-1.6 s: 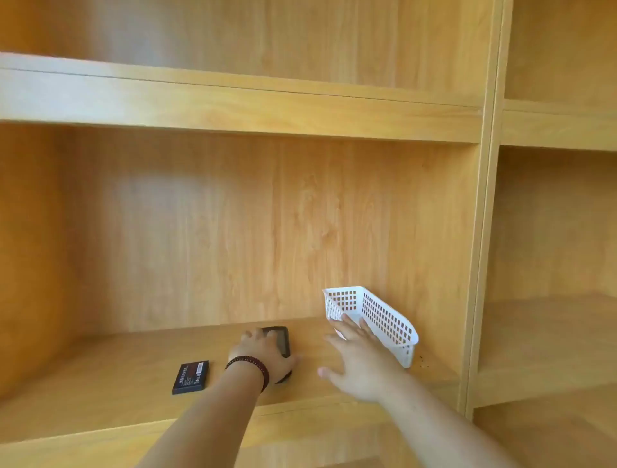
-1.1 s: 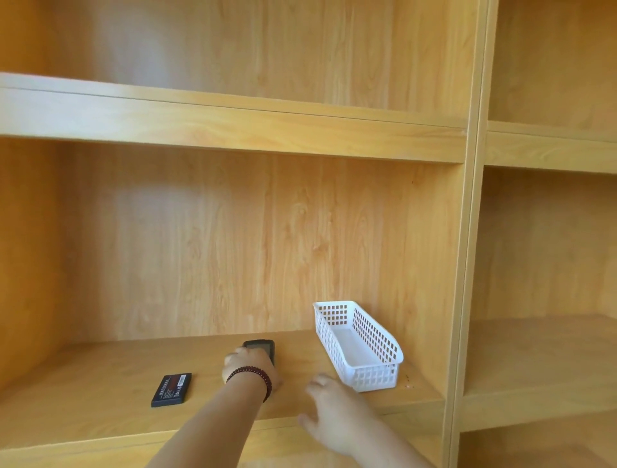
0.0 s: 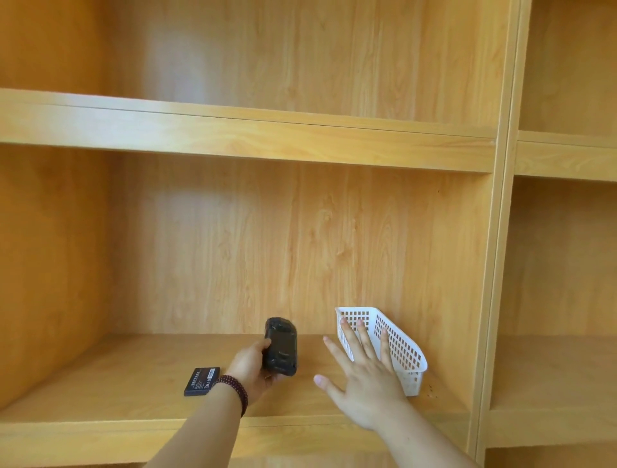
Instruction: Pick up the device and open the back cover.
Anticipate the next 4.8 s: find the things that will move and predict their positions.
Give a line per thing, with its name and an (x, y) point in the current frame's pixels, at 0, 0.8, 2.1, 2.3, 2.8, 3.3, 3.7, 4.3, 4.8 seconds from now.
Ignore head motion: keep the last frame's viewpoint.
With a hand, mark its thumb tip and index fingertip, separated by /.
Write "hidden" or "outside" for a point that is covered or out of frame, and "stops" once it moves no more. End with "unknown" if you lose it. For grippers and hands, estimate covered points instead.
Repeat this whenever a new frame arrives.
black handheld scanner device: (281, 346) (281, 333) (291, 330) (291, 329) (289, 329) (290, 326) (294, 330) (291, 332) (289, 325)
black back cover: hidden (282, 342) (291, 339) (292, 338) (290, 339) (290, 335) (297, 342) (296, 349) (290, 333)
left hand: (270, 345)/(280, 349) (269, 348)/(280, 338) (282, 344)/(296, 333) (284, 343)/(296, 333) (280, 342)/(293, 333) (279, 340)/(293, 330) (288, 340)/(300, 331) (290, 338)/(301, 328) (279, 338)/(292, 327)
right hand: (315, 373)/(323, 331) (312, 355)/(318, 320) (311, 311)/(315, 311) (313, 314)/(314, 308) (319, 316)/(318, 308) (307, 295)/(307, 291) (291, 300)/(294, 300) (295, 313)/(296, 305) (313, 290)/(314, 282)

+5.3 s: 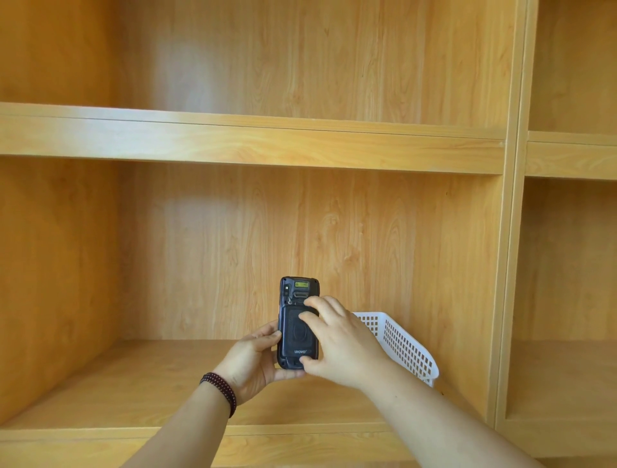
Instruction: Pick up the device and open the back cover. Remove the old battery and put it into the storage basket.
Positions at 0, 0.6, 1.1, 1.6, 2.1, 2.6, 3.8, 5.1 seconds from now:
black handheld scanner device: (298, 323) (301, 320) (299, 325) (293, 325) (273, 327) (264, 328) (282, 326) (283, 321)
black back cover: (298, 332) (299, 326) (298, 328) (296, 338) (323, 329) (326, 384) (326, 391) (326, 391)
black labeled battery: hidden hidden hidden hidden (273, 336) (264, 337) (282, 335) (284, 330)
left hand: (285, 336)/(301, 325) (290, 336)/(304, 322) (285, 329)/(302, 326) (278, 329)/(294, 326) (257, 330)/(274, 327) (248, 332)/(265, 328) (268, 328)/(283, 324) (268, 322)/(283, 320)
right hand: (299, 355)/(299, 310) (280, 329)/(303, 299) (281, 335)/(302, 307) (296, 331)/(301, 314) (339, 313)/(328, 307) (334, 368)/(330, 372) (279, 343)/(286, 300) (279, 346)/(288, 307)

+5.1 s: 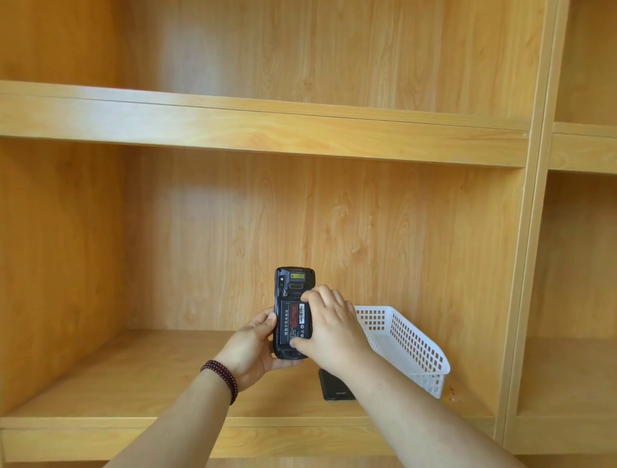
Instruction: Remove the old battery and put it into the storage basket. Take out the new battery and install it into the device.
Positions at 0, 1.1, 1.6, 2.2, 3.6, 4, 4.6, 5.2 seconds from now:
black handheld scanner device: (293, 314) (298, 314) (302, 309) (282, 307) (301, 304) (292, 307) (267, 305) (279, 313)
black labeled battery: (294, 322) (298, 329) (302, 320) (382, 287) hidden (397, 363) stops
left hand: (279, 314)/(294, 312) (286, 318)/(302, 317) (290, 314)/(305, 315) (271, 313)/(283, 308) (287, 309)/(300, 304) (279, 312)/(293, 309) (252, 309)/(262, 309) (231, 360)/(205, 377)
right hand: (291, 338)/(299, 299) (303, 353)/(298, 315) (287, 324)/(304, 311) (374, 296)/(386, 285) (322, 304)/(333, 269) (310, 314)/(298, 319) (279, 316)/(272, 320) (291, 323)/(284, 323)

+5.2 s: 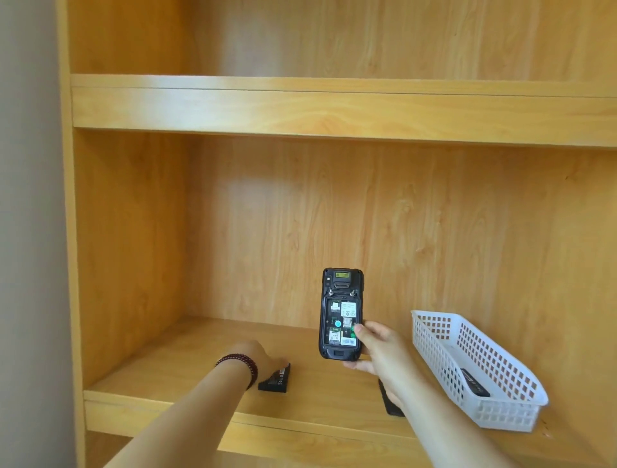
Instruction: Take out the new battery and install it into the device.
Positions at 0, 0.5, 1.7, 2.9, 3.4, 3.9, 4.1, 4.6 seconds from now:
black handheld scanner device: (341, 315) (359, 320) (372, 322) (388, 308) (381, 301) (380, 302) (379, 306) (378, 311)
black labeled battery: (276, 378) (283, 360) (356, 310) (389, 317) (385, 312) (384, 312) (384, 320) (387, 325)
left hand: (287, 358)/(262, 373) (292, 360)/(269, 343) (349, 305)/(348, 297) (380, 307)/(356, 289) (375, 305)/(372, 310) (361, 302)/(367, 307) (361, 307)/(368, 302) (364, 312)/(370, 308)
right hand: (354, 327)/(346, 326) (374, 333)/(366, 329) (387, 336)/(378, 332) (404, 326)/(391, 318) (391, 327)/(409, 286) (379, 340)/(394, 276) (380, 339)/(390, 278) (391, 352)/(378, 305)

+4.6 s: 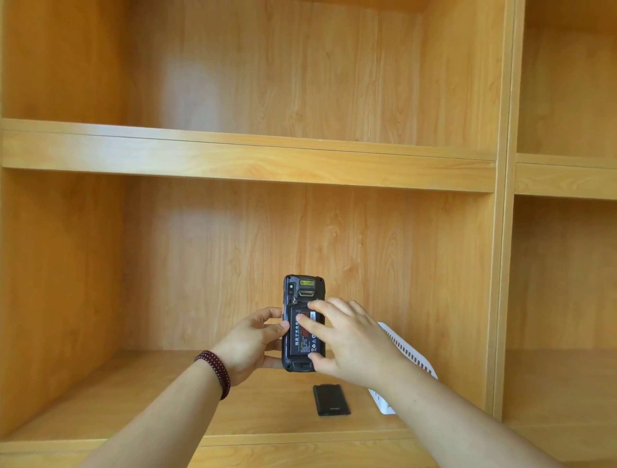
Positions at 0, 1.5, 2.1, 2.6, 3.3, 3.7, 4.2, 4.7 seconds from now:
black handheld scanner device: (302, 322) (306, 327) (312, 321) (306, 317) (305, 305) (304, 308) (300, 311) (301, 316)
black labeled battery: (305, 332) (310, 334) (314, 332) (306, 325) (305, 313) (304, 316) (299, 320) (300, 325)
left hand: (290, 324)/(296, 320) (295, 326)/(300, 325) (298, 321)/(306, 318) (293, 320)/(299, 315) (298, 325)/(297, 302) (298, 331)/(299, 305) (296, 311)/(292, 306) (293, 309)/(289, 312)
right hand: (310, 355)/(301, 317) (315, 350)/(306, 319) (320, 353)/(311, 320) (314, 344)/(312, 311) (314, 322)/(326, 302) (311, 327)/(310, 317) (307, 325)/(306, 320) (308, 330)/(307, 325)

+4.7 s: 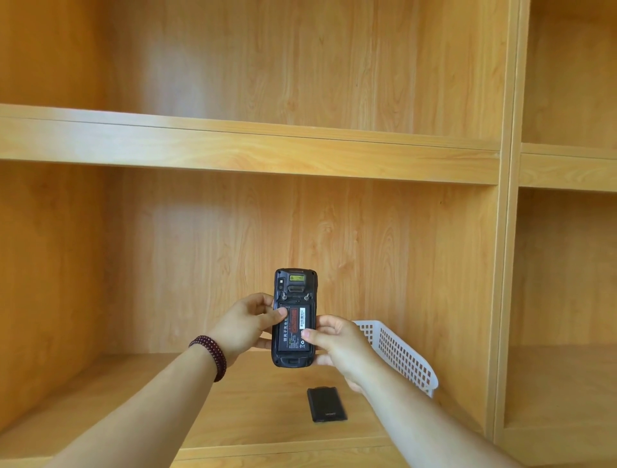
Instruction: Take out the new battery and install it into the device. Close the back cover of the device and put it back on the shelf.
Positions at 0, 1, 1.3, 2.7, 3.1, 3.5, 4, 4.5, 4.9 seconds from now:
black handheld scanner device: (294, 317) (272, 334) (254, 340) (290, 331) (287, 330) (286, 330) (289, 329) (295, 322) (299, 318)
black back cover: (327, 404) (327, 404) (324, 403) (291, 320) (289, 336) (287, 345) (288, 343) (295, 335) (300, 333)
black labeled battery: (293, 327) (272, 344) (255, 350) (289, 355) hidden hidden hidden hidden hidden
left hand: (285, 311)/(281, 313) (255, 304)/(262, 298) (239, 309)/(245, 301) (271, 295)/(282, 287) (272, 293)/(278, 285) (270, 294)/(276, 287) (271, 293)/(280, 286) (276, 288)/(285, 280) (290, 310)/(284, 267)
right hand: (302, 333)/(300, 327) (308, 335)/(311, 337) (315, 397)/(317, 373) (301, 314)/(293, 292) (299, 325)/(290, 304) (296, 333)/(287, 311) (294, 328)/(289, 299) (301, 325)/(310, 308) (305, 315)/(308, 305)

